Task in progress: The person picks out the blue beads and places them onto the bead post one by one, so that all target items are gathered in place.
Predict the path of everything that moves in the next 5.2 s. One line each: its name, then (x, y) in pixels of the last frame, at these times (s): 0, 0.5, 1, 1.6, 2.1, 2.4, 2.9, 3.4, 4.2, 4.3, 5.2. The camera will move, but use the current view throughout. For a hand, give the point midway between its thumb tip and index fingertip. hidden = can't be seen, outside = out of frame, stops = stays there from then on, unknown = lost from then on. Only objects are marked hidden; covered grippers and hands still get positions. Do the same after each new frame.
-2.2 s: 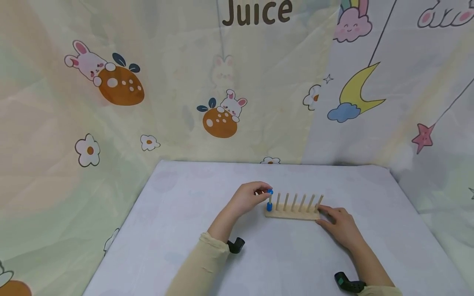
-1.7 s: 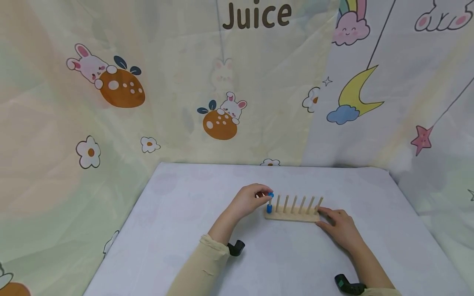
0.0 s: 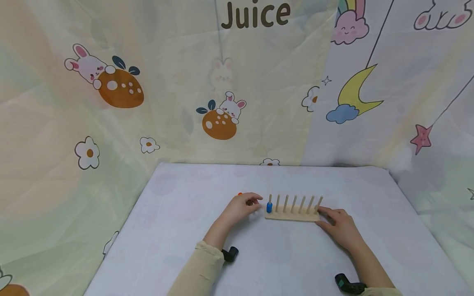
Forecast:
blue bead: hidden hidden (238, 202) (238, 202) (241, 200) (245, 195) (262, 191) (271, 193) (271, 197) (270, 199) (270, 202)
left hand: (263, 204) (244, 202) (240, 204) (241, 206) (243, 201) (248, 197) (265, 193) (275, 194) (274, 199) (274, 200) (270, 204)

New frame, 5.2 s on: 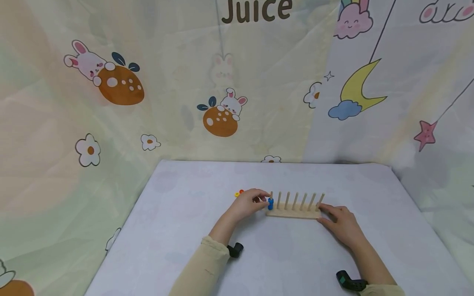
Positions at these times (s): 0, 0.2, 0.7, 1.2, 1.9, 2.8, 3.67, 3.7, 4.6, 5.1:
blue bead: (244, 203) (244, 203) (244, 203) (243, 203) (244, 205) (246, 203) (258, 190) (259, 189) (272, 191) (272, 195)
left hand: (271, 201) (264, 202) (246, 203) (245, 203) (246, 207) (249, 206) (262, 193) (262, 192) (275, 193) (275, 197)

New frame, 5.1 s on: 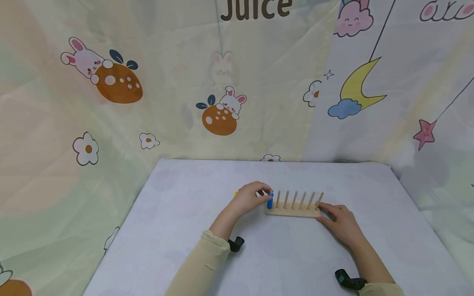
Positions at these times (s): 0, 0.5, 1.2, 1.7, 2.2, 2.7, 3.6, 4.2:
blue bead: (245, 199) (245, 199) (245, 199) (245, 199) (245, 201) (246, 200) (257, 190) (270, 189)
left hand: (274, 196) (273, 199) (259, 199) (247, 201) (247, 202) (248, 203) (260, 192) (273, 191)

